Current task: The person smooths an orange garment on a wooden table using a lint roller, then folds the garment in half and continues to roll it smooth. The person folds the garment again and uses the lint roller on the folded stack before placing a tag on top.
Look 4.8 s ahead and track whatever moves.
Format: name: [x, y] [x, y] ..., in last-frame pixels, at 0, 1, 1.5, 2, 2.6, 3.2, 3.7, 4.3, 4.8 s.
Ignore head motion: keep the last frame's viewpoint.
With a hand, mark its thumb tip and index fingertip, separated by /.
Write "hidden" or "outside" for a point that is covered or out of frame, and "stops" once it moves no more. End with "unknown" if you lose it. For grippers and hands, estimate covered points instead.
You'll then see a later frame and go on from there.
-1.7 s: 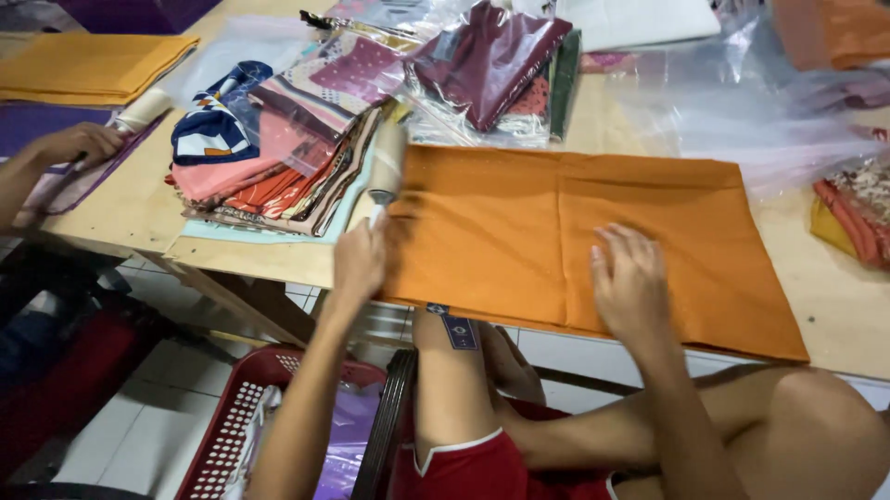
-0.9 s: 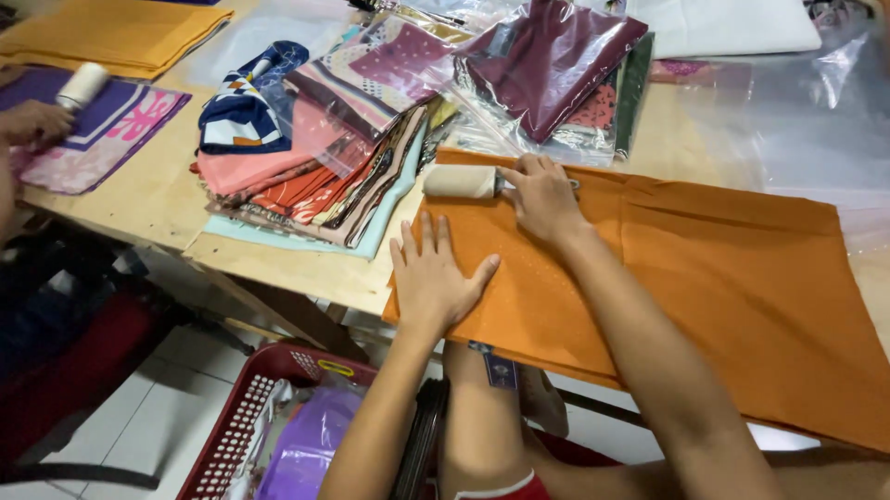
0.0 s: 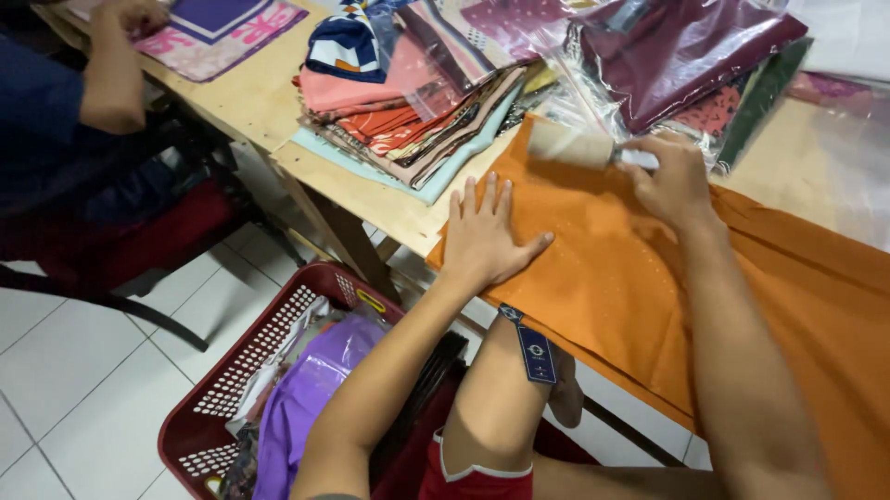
lint roller with white handle: [598, 151] [718, 196] [826, 225] [830, 255] outside outside outside outside outside
right hand: [623, 168]/[624, 148] [743, 218]/[747, 204] [843, 256]/[858, 241] [850, 281]/[867, 263] outside outside outside outside outside

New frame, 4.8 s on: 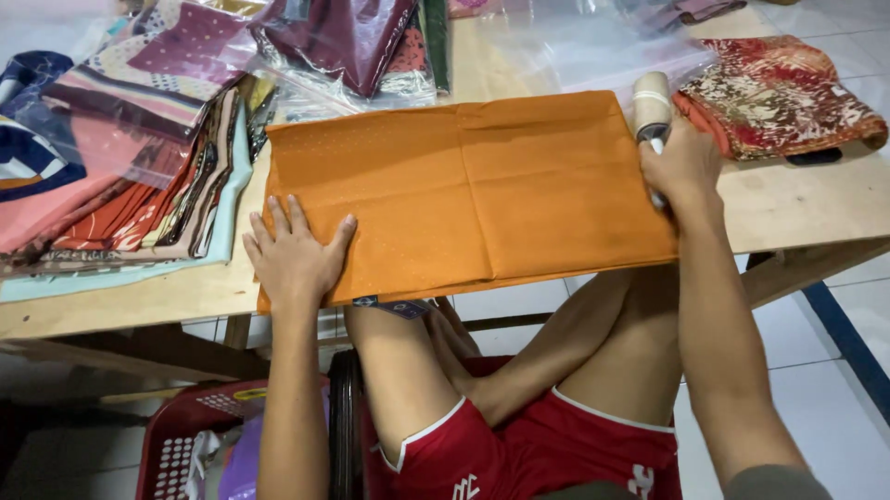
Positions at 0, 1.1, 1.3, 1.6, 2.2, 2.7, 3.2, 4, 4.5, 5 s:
lint roller with white handle: [652, 125] [659, 243] [480, 281] [308, 284] [248, 240] [225, 165] [296, 318] [441, 265] [537, 243] [631, 231]
left hand: [353, 218]/[291, 202] [315, 223]/[275, 202] [224, 225]/[221, 201] [178, 241]/[182, 223] [172, 239]/[163, 226] [251, 250]/[188, 222] [244, 246]/[194, 223] [247, 249]/[198, 225] [253, 247]/[205, 222] [255, 244]/[206, 225]
right hand: [645, 144]/[661, 139] [654, 272]/[677, 275] [487, 326]/[501, 309] [314, 327]/[330, 282] [252, 269]/[274, 247] [231, 194]/[254, 187] [338, 321]/[338, 305] [472, 273]/[468, 257] [568, 253]/[563, 234] [661, 248]/[659, 220]

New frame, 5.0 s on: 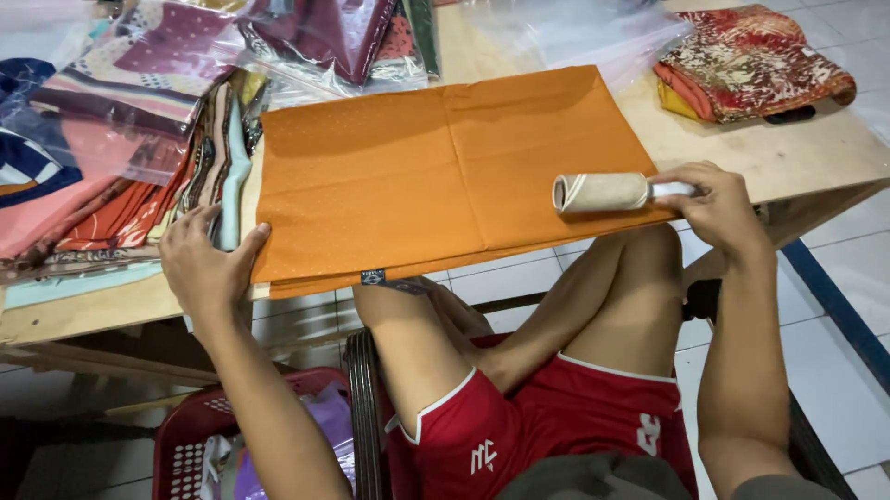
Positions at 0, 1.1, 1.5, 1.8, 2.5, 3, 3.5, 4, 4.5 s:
lint roller with white handle: [629, 192] [653, 137] [619, 111] [616, 91] [579, 106] [528, 108] [446, 121] [324, 131] [354, 94]
right hand: [657, 206]/[654, 179] [663, 171]/[676, 160] [634, 132]/[648, 129] [624, 114]/[632, 114] [593, 128]/[598, 131] [541, 131]/[545, 133] [464, 139]/[469, 143] [350, 149]/[351, 147] [384, 119]/[380, 106]

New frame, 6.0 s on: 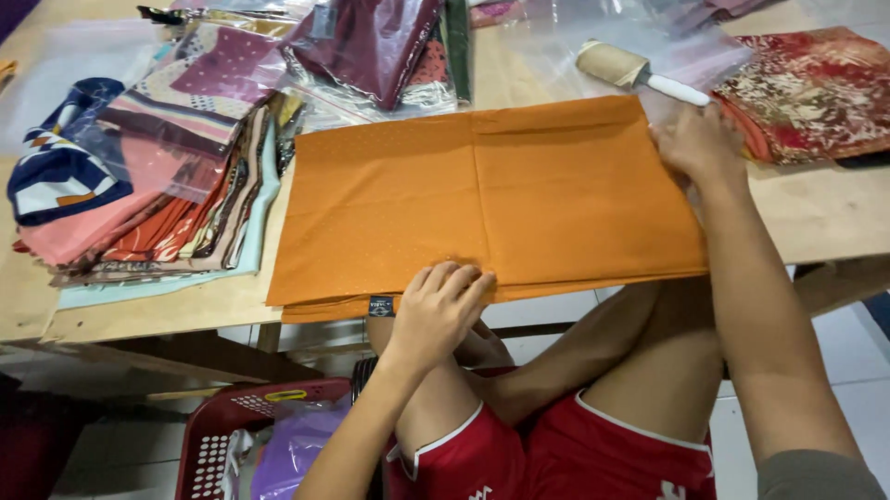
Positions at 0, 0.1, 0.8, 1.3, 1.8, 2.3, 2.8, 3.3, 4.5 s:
orange folded cloth: [481, 199] [481, 199] [489, 203] [484, 221] [472, 212] [402, 213] [402, 223] [401, 222] [502, 210]
left hand: [484, 293]/[489, 267] [484, 297]/[491, 273] [535, 252]/[522, 243] [659, 124]/[632, 136] [514, 14]/[514, 26] [306, 121]/[312, 121] [323, 184]/[284, 178] [311, 183]/[293, 192] [430, 193]/[395, 177]
right hand: [655, 127]/[685, 117] [675, 131]/[698, 137] [680, 200]/[679, 187] [644, 233]/[648, 230] [505, 205]/[512, 181] [302, 277]/[287, 244] [453, 225]/[489, 222] [429, 154]/[459, 151] [601, 239]/[628, 244]

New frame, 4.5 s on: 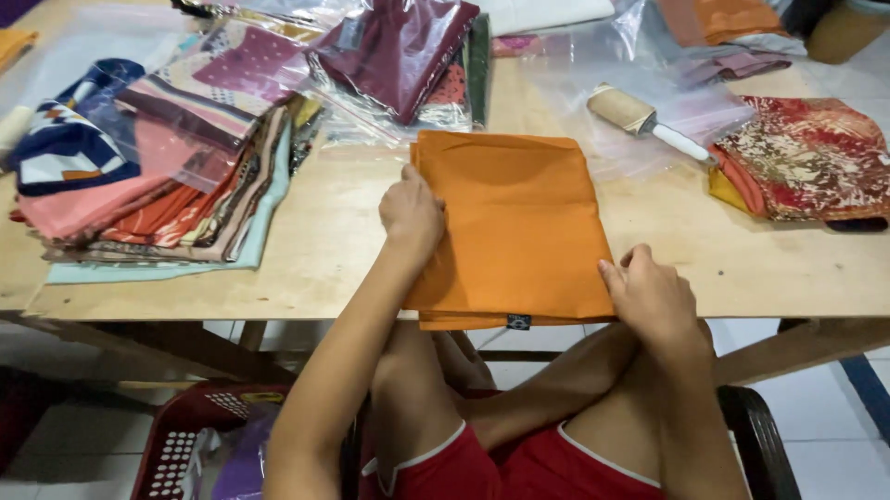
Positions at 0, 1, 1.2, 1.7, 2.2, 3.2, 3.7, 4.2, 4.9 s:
lint roller with white handle: [645, 121] [645, 121] [645, 121] [645, 121] [607, 109] [596, 167] [528, 200] [527, 219] [532, 279]
left hand: [439, 202]/[406, 183] [492, 185]/[473, 147] [496, 174]/[476, 141] [493, 178]/[467, 142] [497, 185]/[466, 147] [478, 190]/[442, 153] [447, 180]/[439, 155] [445, 183]/[435, 158] [443, 183]/[430, 160]
right hand: [604, 265]/[630, 273] [585, 168]/[615, 150] [535, 174]/[548, 138] [646, 125]/[673, 95] [606, 155]/[636, 139] [592, 190]/[610, 197] [529, 233]/[553, 226] [537, 265]/[560, 254] [543, 321]/[567, 323]

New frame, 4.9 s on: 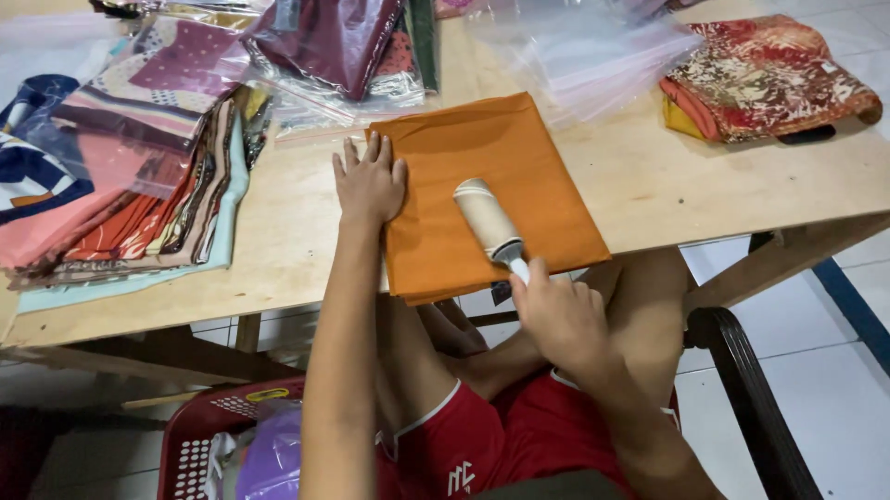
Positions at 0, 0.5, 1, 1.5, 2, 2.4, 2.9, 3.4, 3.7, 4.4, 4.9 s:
lint roller with white handle: [502, 243] [568, 243] [610, 241] [614, 227] [604, 208] [589, 192] [560, 160] [540, 127] [538, 129] [371, 159] [379, 174]
left hand: [402, 161]/[386, 140] [406, 160]/[388, 129] [465, 237]/[437, 195] [462, 238]/[433, 197] [460, 236]/[431, 196] [460, 234]/[431, 195] [459, 235]/[431, 195] [458, 235]/[429, 195] [456, 237]/[426, 195] [402, 229]/[383, 191] [342, 205]/[340, 185]
right hand: [517, 282]/[541, 281] [578, 291]/[599, 295] [615, 286]/[635, 297] [616, 264]/[636, 273] [605, 245]/[627, 254] [591, 223]/[616, 229] [563, 186]/[588, 189] [540, 153]/[564, 152] [534, 153]/[556, 152] [387, 182]/[408, 170] [390, 198]/[412, 188]

